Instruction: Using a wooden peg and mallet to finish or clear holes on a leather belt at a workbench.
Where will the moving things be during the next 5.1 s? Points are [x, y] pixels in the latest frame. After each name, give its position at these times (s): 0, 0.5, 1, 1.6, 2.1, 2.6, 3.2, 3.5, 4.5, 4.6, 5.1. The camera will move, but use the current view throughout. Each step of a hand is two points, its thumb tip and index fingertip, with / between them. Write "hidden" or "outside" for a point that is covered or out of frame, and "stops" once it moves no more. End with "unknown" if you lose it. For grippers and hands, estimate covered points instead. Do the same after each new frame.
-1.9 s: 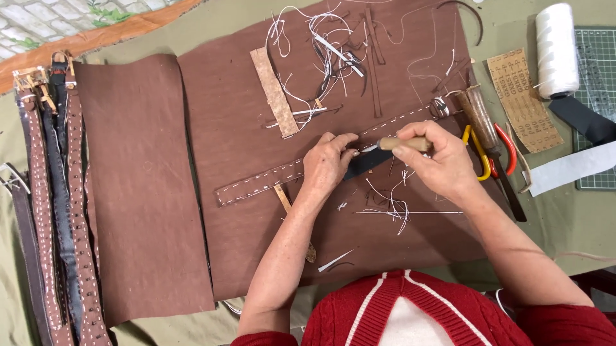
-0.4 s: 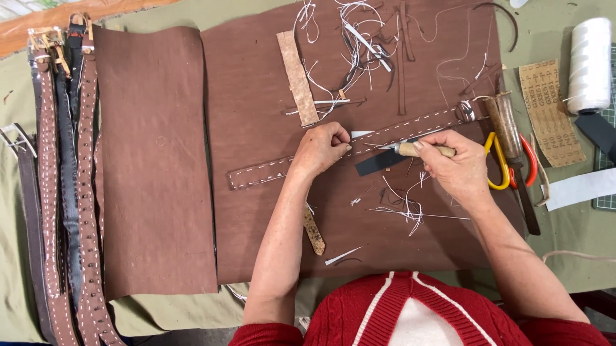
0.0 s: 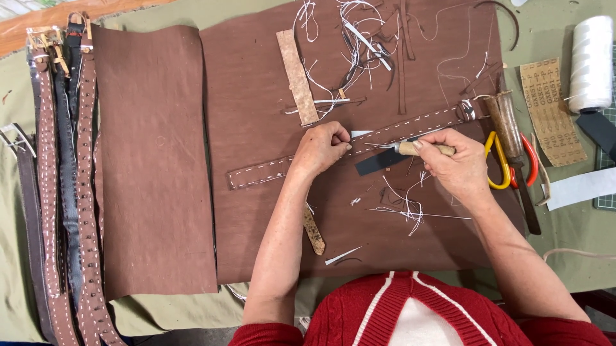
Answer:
wooden-handled awl: [416, 149] [406, 143] [386, 133] [364, 121] [364, 122] [361, 121] [366, 126] stops
thick wooden-handled chisel (mallet): [512, 147] [512, 147] [512, 147] [512, 141] [482, 142] [458, 147] [457, 147] [455, 119] [475, 76] [385, 129] [539, 118]
left hand: [344, 150]/[347, 144] [350, 147]/[352, 139] [382, 143]/[379, 126] [378, 137]/[375, 125] [378, 136]/[375, 126] [378, 136]/[374, 128] [379, 139]/[365, 142] [381, 140]/[376, 127] [382, 140]/[375, 129] [380, 140]/[371, 137] [381, 139]/[377, 122]
right hand: [419, 144]/[422, 140] [403, 141]/[405, 137] [372, 122]/[373, 106] [499, 155]/[524, 145] [477, 159]/[496, 134] [456, 167]/[470, 142] [454, 167]/[469, 142] [455, 145]/[474, 109] [457, 130]/[475, 83] [414, 146]/[409, 112] [527, 133]/[550, 116]

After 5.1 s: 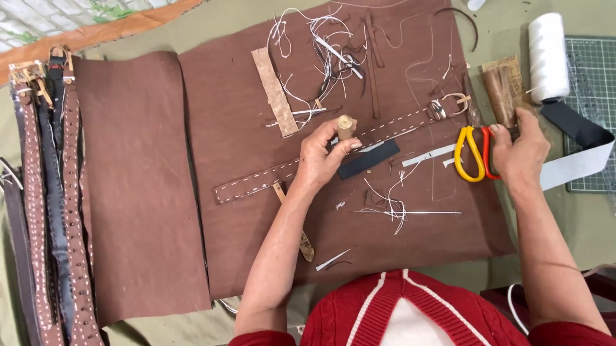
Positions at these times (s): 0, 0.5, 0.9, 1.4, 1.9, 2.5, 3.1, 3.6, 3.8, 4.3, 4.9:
wooden-handled awl: [345, 128] [351, 137] [376, 139] [389, 155] [384, 157] [403, 149] [390, 146] [378, 145] [378, 145] [371, 142] [340, 134]
left hand: [357, 142]/[352, 126] [362, 147]/[355, 131] [333, 162]/[336, 145] [334, 162]/[337, 145] [336, 160]/[339, 145] [339, 157]/[341, 144] [315, 159]/[311, 154] [314, 160]/[313, 151] [313, 160]/[312, 150] [315, 160]/[314, 149] [347, 153]/[343, 135]
right hand: [497, 126]/[515, 108] [359, 147]/[349, 118] [386, 144]/[387, 125] [404, 165]/[406, 150] [390, 163]/[386, 155] [399, 160]/[400, 144] [401, 138]/[405, 135] [386, 135]/[390, 133] [386, 135]/[390, 132] [375, 136]/[381, 127] [407, 123]/[416, 109]

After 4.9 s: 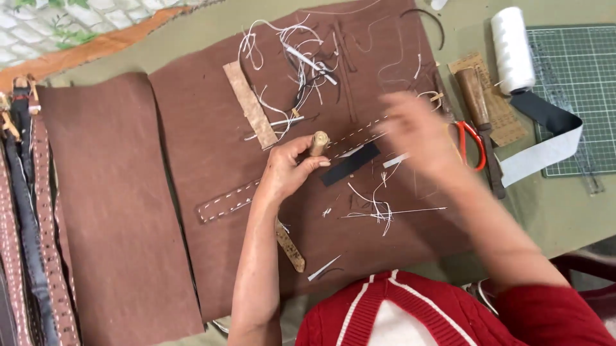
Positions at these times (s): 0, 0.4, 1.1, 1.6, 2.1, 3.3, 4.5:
wooden-handled awl: [319, 144] [311, 142] [314, 144] [316, 149] [316, 143] [324, 150] [341, 154]
thick wooden-handled chisel (mallet): [479, 115] [480, 106] [390, 43] [324, 143] [370, 92] [470, 124] [470, 124]
left hand: [327, 163]/[322, 145] [321, 161]/[312, 159] [323, 161]/[313, 160] [326, 163]/[316, 154] [323, 162]/[314, 157] [307, 174]/[312, 160] [308, 171]/[311, 159]
right hand: [383, 128]/[390, 114] [471, 118]/[491, 109] [392, 133]/[410, 87] [342, 157]/[330, 119] [385, 132]/[382, 98] [335, 148]/[326, 133] [345, 151]/[343, 138]

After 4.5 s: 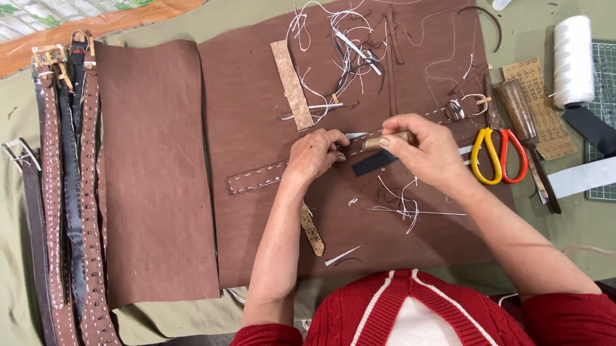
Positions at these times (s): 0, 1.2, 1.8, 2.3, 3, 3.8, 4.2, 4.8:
wooden-handled awl: [381, 142] [390, 148] [380, 148] [378, 148] [362, 144] [344, 140] [341, 140] [338, 142]
thick wooden-handled chisel (mallet): [524, 129] [524, 129] [524, 129] [524, 129] [524, 129] [526, 122] [503, 84] [364, 130]
left hand: [340, 158]/[345, 146] [313, 159]/[315, 152] [313, 158]/[315, 152] [313, 158]/[315, 152] [346, 165]/[348, 134] [349, 159]/[333, 155] [348, 158]/[352, 151] [347, 157]/[327, 154]
right hand: [386, 139]/[385, 126] [394, 141]/[395, 137] [383, 143]/[386, 139] [381, 142]/[383, 138] [347, 143]/[352, 135] [518, 129]/[542, 129] [497, 120]/[515, 86] [379, 153]/[371, 108]

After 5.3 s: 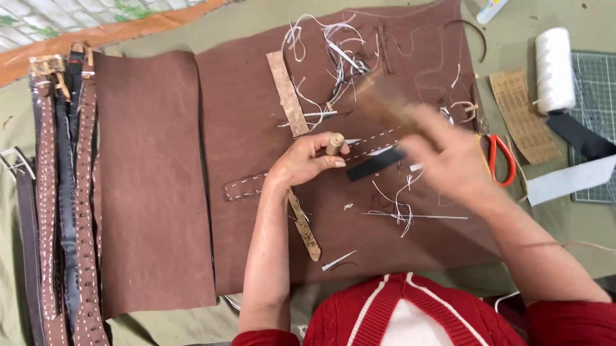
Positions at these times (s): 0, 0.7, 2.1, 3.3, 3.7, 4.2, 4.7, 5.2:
wooden-handled awl: [334, 144] [347, 151] [368, 159] [365, 159] [365, 161] [364, 154] [372, 163] [369, 150]
thick wooden-handled chisel (mallet): [399, 113] [500, 129] stops
left hand: [343, 164]/[330, 158] [357, 171]/[347, 163] [310, 168]/[310, 158] [309, 168]/[308, 156] [309, 168]/[307, 155] [311, 169]/[311, 157] [326, 171]/[326, 160] [295, 172]/[293, 165]
right hand: [406, 146]/[408, 116] [372, 163]/[368, 136] [372, 155]/[372, 145] [366, 155]/[373, 153] [373, 169]/[366, 161] [367, 161]/[369, 142] [363, 176]/[363, 166] [361, 149]/[368, 138]

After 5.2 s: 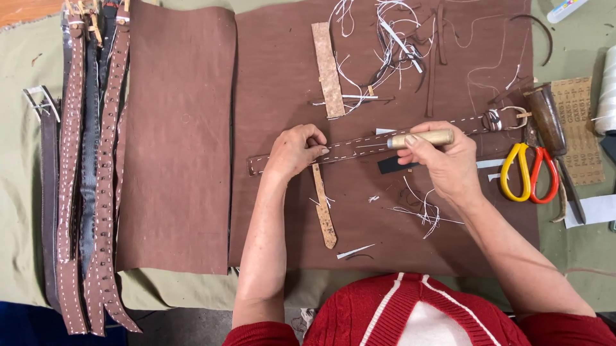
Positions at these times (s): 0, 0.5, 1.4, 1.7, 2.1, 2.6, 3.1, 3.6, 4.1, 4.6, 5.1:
wooden-handled awl: [412, 140] [397, 141] [392, 140] [392, 141] [390, 141] [385, 135] [371, 132] [332, 117] [331, 117] [335, 121] [342, 128]
left hand: [323, 153]/[323, 145] [323, 152]/[323, 146] [322, 153]/[323, 146] [323, 153]/[323, 147] [323, 153]/[323, 147] [340, 150]/[341, 131] [363, 152]/[364, 120] [346, 137]/[339, 124] [347, 137]/[339, 127] [349, 141]/[345, 128] [354, 148]/[355, 130]
right hand: [404, 138]/[412, 128] [387, 140]/[394, 131] [385, 139]/[391, 132] [384, 140]/[391, 131] [381, 140]/[389, 132] [367, 140]/[375, 127] [356, 144]/[360, 132] [365, 170]/[361, 154] [363, 170]/[357, 155] [363, 169]/[358, 155] [420, 154]/[421, 137]

